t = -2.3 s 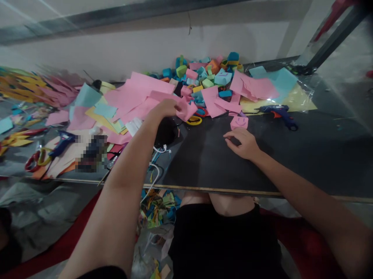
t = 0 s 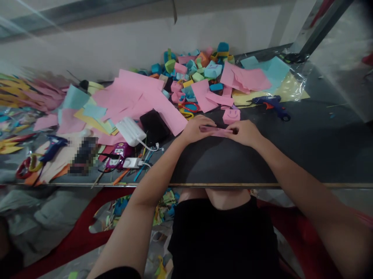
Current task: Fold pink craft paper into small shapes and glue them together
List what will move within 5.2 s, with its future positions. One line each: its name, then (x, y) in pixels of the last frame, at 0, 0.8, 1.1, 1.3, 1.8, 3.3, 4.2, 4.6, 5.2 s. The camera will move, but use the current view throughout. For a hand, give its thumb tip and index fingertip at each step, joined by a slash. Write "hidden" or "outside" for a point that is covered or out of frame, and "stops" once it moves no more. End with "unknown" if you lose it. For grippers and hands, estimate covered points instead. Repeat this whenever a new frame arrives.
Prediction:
small pink paper strip: (217, 132) (219, 133) (219, 134) (218, 131) (218, 126) (213, 123) stops
left hand: (215, 132)/(216, 127) (214, 134)/(218, 130) (215, 133)/(217, 134) (216, 129)/(217, 128) (220, 129)/(223, 117) (219, 122)/(219, 117) (219, 121)/(217, 119) (214, 114)/(210, 123) (221, 125)/(218, 127)
right hand: (223, 132)/(225, 134) (222, 134)/(218, 128) (222, 131)/(221, 133) (219, 133)/(220, 132) (219, 128)/(218, 133) (216, 129)/(216, 128) (217, 125)/(217, 132) stops

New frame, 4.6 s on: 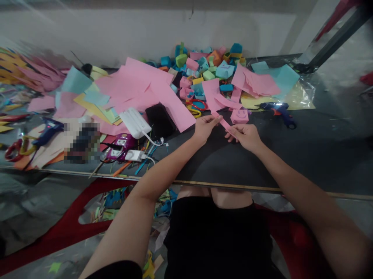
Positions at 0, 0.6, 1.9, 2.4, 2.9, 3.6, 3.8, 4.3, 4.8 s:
left hand: (223, 114)/(218, 123) (229, 126)/(225, 128) (221, 116)/(220, 113) (222, 116)/(220, 119) (207, 105)/(206, 110) (220, 130)/(222, 129) (220, 131)/(223, 130) stops
right hand: (226, 127)/(225, 134) (227, 127)/(226, 133) (227, 131)/(228, 132) (225, 132)/(225, 134) (232, 129)/(230, 131) (230, 133)/(227, 126) (233, 129)/(228, 127) (232, 129)/(226, 129) (231, 131)/(227, 133)

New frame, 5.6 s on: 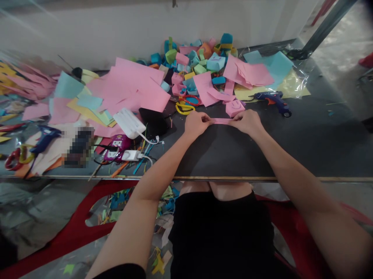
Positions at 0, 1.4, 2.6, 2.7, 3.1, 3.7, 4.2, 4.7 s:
small pink paper strip: (221, 121) (218, 118) (217, 120) (219, 119) (225, 133) (219, 136) (224, 126) (223, 124)
left hand: (213, 121)/(210, 121) (211, 121)/(210, 118) (204, 123)/(208, 119) (207, 122)/(211, 120) (214, 128)/(219, 124) (218, 122)/(218, 120) (219, 129)/(219, 129) (216, 125)/(216, 127)
right hand: (228, 122)/(230, 123) (226, 126)/(215, 119) (234, 122)/(230, 115) (235, 118)/(231, 115) (227, 129)/(220, 126) (224, 129)/(220, 133) (229, 126)/(227, 128) (229, 123)/(230, 126)

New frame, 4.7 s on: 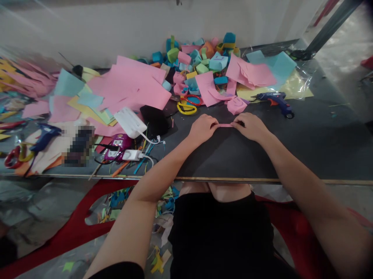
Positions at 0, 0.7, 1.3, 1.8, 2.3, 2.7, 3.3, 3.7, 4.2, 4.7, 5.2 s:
small pink paper strip: (225, 125) (223, 124) (223, 121) (224, 123) (223, 123) (223, 122) (223, 123) (224, 123) (221, 123) (226, 125) (219, 112)
left hand: (218, 125)/(217, 127) (214, 122)/(211, 121) (215, 131)/(219, 125) (217, 125)/(214, 127) (217, 122)/(216, 125) (212, 122)/(214, 120) (208, 123)/(212, 121) (212, 127)/(216, 124) (210, 130)/(215, 123) (222, 128)/(215, 126) (216, 111)/(217, 107)
right hand: (231, 123)/(232, 127) (228, 121)/(236, 123) (224, 136)/(214, 124) (232, 123)/(230, 125) (229, 120)/(226, 122) (233, 120)/(235, 119) (236, 120)/(236, 119) (236, 120)/(226, 119) (227, 132)/(223, 121) (230, 126)/(229, 123) (220, 116)/(219, 121)

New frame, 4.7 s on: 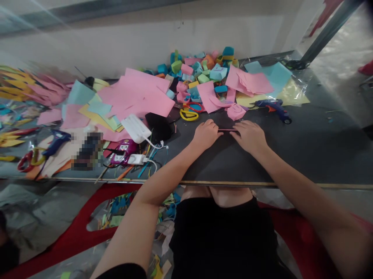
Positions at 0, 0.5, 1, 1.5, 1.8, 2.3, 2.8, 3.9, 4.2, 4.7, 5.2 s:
small pink paper strip: (226, 131) (219, 119) (224, 127) (223, 131) (224, 131) (222, 126) (220, 125) (220, 129) (219, 125) (223, 124) (225, 123)
left hand: (222, 134)/(216, 132) (216, 118)/(217, 114) (222, 120)/(227, 121) (217, 123)/(225, 124) (215, 123)/(224, 123) (218, 123)/(221, 124) (214, 117)/(220, 123) (222, 118)/(219, 130) (216, 116)/(217, 125) (217, 123)/(222, 120) (219, 122)/(221, 122)
right hand: (230, 132)/(229, 128) (220, 122)/(219, 127) (219, 124)/(221, 126) (218, 131)/(219, 131) (220, 123)/(220, 132) (216, 126)/(223, 135) (217, 125)/(224, 134) (218, 133)/(223, 139) (219, 127)/(223, 133) (221, 124)/(225, 131) (223, 117)/(227, 126)

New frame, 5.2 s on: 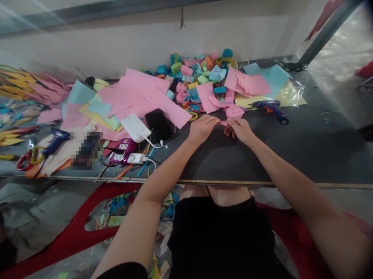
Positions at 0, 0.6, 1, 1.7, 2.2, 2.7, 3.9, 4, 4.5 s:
right hand: (222, 118)/(226, 126) (218, 125)/(219, 129) (221, 124)/(220, 129) (218, 125)/(220, 132) (221, 123)/(218, 127) (221, 124)/(218, 126) (220, 124)/(219, 128) (220, 124)/(218, 128) (221, 127)/(217, 129)

